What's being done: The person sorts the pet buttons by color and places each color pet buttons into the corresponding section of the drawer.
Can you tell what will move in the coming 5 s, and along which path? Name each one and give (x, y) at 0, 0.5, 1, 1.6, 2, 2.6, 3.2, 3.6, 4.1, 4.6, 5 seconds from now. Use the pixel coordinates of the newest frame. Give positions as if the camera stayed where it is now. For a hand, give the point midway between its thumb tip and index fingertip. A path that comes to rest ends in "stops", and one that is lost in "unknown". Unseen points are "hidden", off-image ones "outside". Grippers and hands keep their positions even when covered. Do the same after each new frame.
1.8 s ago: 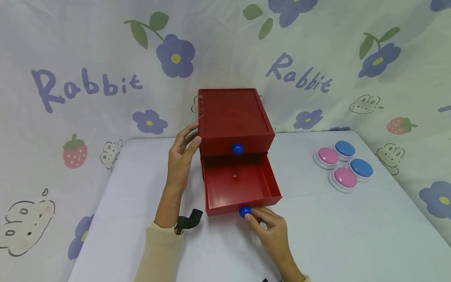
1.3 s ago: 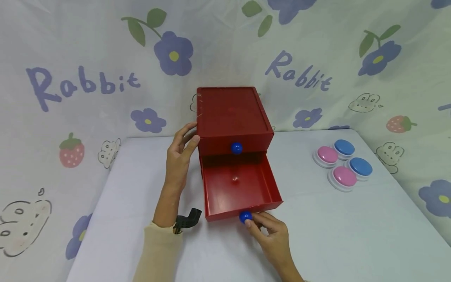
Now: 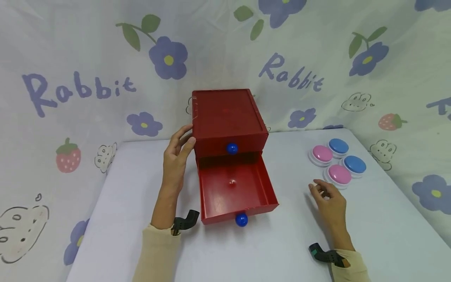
pink pet button: (339, 175) (340, 175) (339, 175) (339, 174) (334, 169) (314, 160) (291, 162) (273, 169) (249, 177) (231, 184) (224, 187)
right hand: (307, 185) (336, 174) (337, 177) (337, 176) (331, 171) (311, 163) (288, 166) (270, 172) (245, 180) (224, 187) (217, 190)

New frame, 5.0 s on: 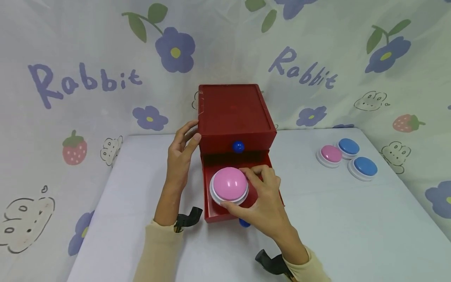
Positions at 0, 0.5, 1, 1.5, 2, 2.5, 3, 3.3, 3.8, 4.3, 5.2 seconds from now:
pink pet button: (229, 186) (225, 200) stops
right hand: (222, 190) (224, 187) (252, 171) (274, 158) (291, 152) (309, 149) (321, 150) (329, 152) (330, 157) stops

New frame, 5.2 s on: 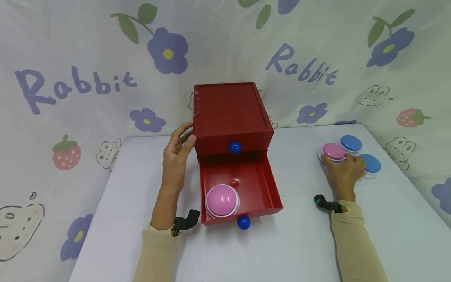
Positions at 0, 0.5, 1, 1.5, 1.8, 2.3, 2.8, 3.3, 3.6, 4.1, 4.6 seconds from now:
pink pet button: (333, 153) (326, 145) (321, 136) (309, 138) (300, 142) (287, 150) (267, 163) (266, 164) (256, 193) stops
right hand: (331, 154) (323, 148) (317, 139) (305, 141) (296, 144) (284, 153) (265, 166) (264, 169) (266, 172) (258, 181) (257, 201)

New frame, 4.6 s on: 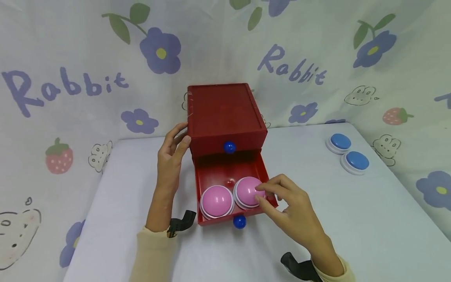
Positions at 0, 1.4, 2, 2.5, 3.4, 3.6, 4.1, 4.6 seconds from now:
red drawer with blue knob: (235, 190) (234, 190) (233, 187) (233, 184) (231, 176) (231, 175) (229, 168) (227, 162)
right hand: (250, 198) (234, 223) (234, 214) (232, 207) (229, 194) (228, 191) (225, 179) (223, 168)

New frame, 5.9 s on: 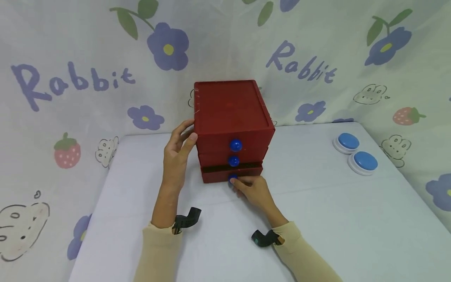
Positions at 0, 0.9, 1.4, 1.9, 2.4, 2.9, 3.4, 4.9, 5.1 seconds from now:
red drawer with blue knob: (232, 173) (235, 186) (236, 193) (238, 199) stops
blue pet button: (364, 162) (364, 162) (364, 162) (364, 162) (364, 162) (365, 162) (360, 162) (251, 193) (242, 196)
right hand: (225, 185) (229, 209) (231, 225) (240, 235) (328, 172) (365, 165) (357, 164) (246, 197) (237, 200)

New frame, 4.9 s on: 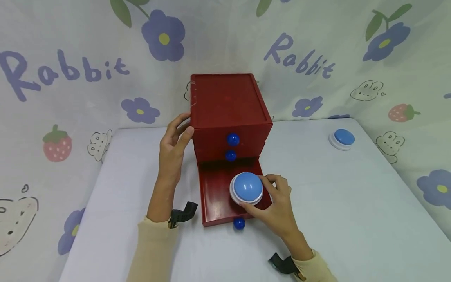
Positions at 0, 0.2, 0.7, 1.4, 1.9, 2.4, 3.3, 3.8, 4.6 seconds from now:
blue pet button: (247, 188) (238, 191) (227, 195) (221, 201) stops
blue pet button: (343, 139) (343, 139) (343, 139) (343, 139) (343, 139) (343, 139) (344, 139) (344, 138) (298, 155)
right hand: (242, 193) (233, 195) (221, 200) (247, 180) (299, 163) (330, 154) (341, 143) (341, 141) (295, 160)

